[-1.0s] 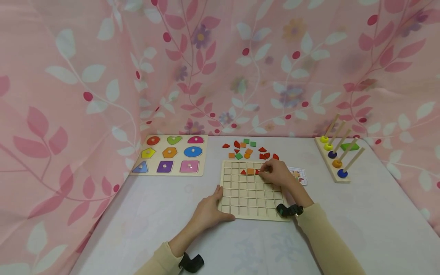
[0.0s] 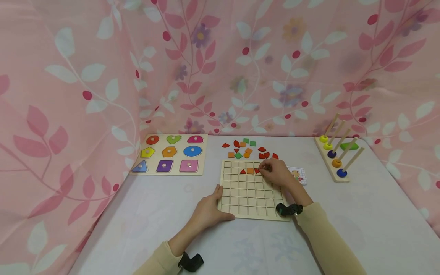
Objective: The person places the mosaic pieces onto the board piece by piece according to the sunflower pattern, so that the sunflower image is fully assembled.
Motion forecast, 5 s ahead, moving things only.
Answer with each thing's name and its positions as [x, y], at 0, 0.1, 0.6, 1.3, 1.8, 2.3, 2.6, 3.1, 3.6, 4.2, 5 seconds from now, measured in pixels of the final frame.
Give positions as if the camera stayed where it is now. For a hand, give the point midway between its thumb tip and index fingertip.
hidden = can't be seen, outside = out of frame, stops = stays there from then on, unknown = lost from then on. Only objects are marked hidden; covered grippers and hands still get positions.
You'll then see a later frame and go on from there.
right hand: [259, 171] [259, 171] [244, 171] [243, 172] [242, 172] [245, 168] [257, 157] [260, 153] [257, 157] [258, 174] [247, 168]

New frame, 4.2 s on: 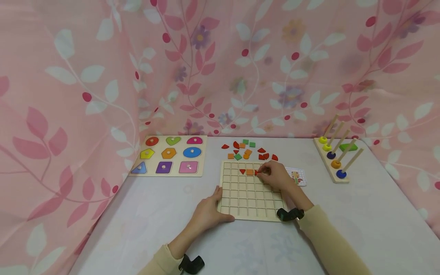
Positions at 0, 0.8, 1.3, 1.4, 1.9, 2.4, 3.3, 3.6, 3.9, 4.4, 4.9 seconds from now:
right hand: [257, 175] [246, 169] [242, 172] [242, 172] [242, 173] [242, 173] [248, 153] [245, 156] stops

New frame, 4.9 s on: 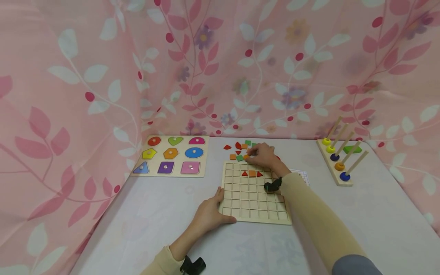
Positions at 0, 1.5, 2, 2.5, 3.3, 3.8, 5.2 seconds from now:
orange round tile: [246, 157] [252, 180] stops
orange square tile: [250, 153] [250, 153] [250, 153] [250, 153] [250, 151] [250, 152] [246, 180]
right hand: [246, 158] [253, 183] [252, 183] [252, 158] [250, 151] [249, 151] [244, 181]

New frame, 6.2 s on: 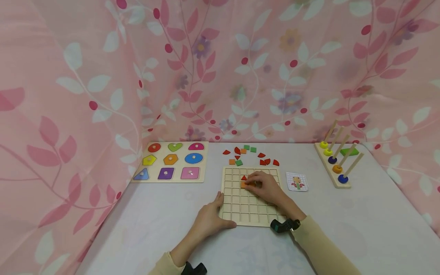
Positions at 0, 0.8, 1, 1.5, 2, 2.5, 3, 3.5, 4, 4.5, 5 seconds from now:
right hand: [244, 187] [244, 184] [244, 182] [243, 179] [244, 178] [243, 178] [243, 178] [245, 178] [250, 171] [260, 180] [259, 176]

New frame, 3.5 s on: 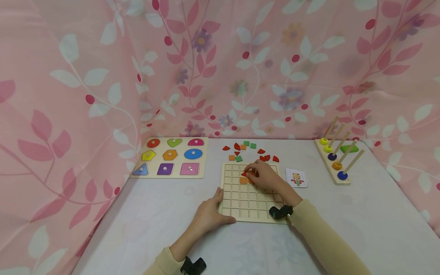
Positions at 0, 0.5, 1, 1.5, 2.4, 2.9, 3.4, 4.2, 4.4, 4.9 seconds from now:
orange square tile: [243, 147] [243, 147] [243, 147] [243, 147] [243, 147] [243, 147] [243, 147] [242, 148] [242, 147] [253, 163]
right hand: [245, 175] [249, 168] [260, 177] [259, 173] [248, 172] [252, 149] [246, 148] [242, 147] [242, 147] [252, 166]

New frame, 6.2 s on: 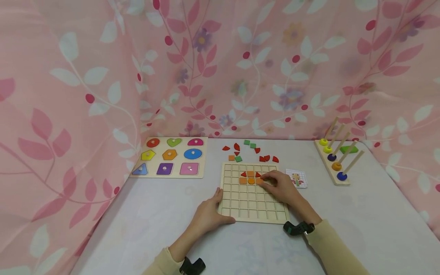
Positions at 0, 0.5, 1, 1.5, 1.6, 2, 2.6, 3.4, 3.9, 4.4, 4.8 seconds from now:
orange square tile: [232, 158] [232, 158] [232, 158] [232, 158] [232, 158] [232, 158] [232, 158] [231, 156] [235, 164] [249, 181] [253, 187]
right hand: [259, 182] [259, 182] [258, 182] [257, 181] [256, 176] [243, 158] [231, 158] [230, 157] [234, 166] [248, 184] [251, 189]

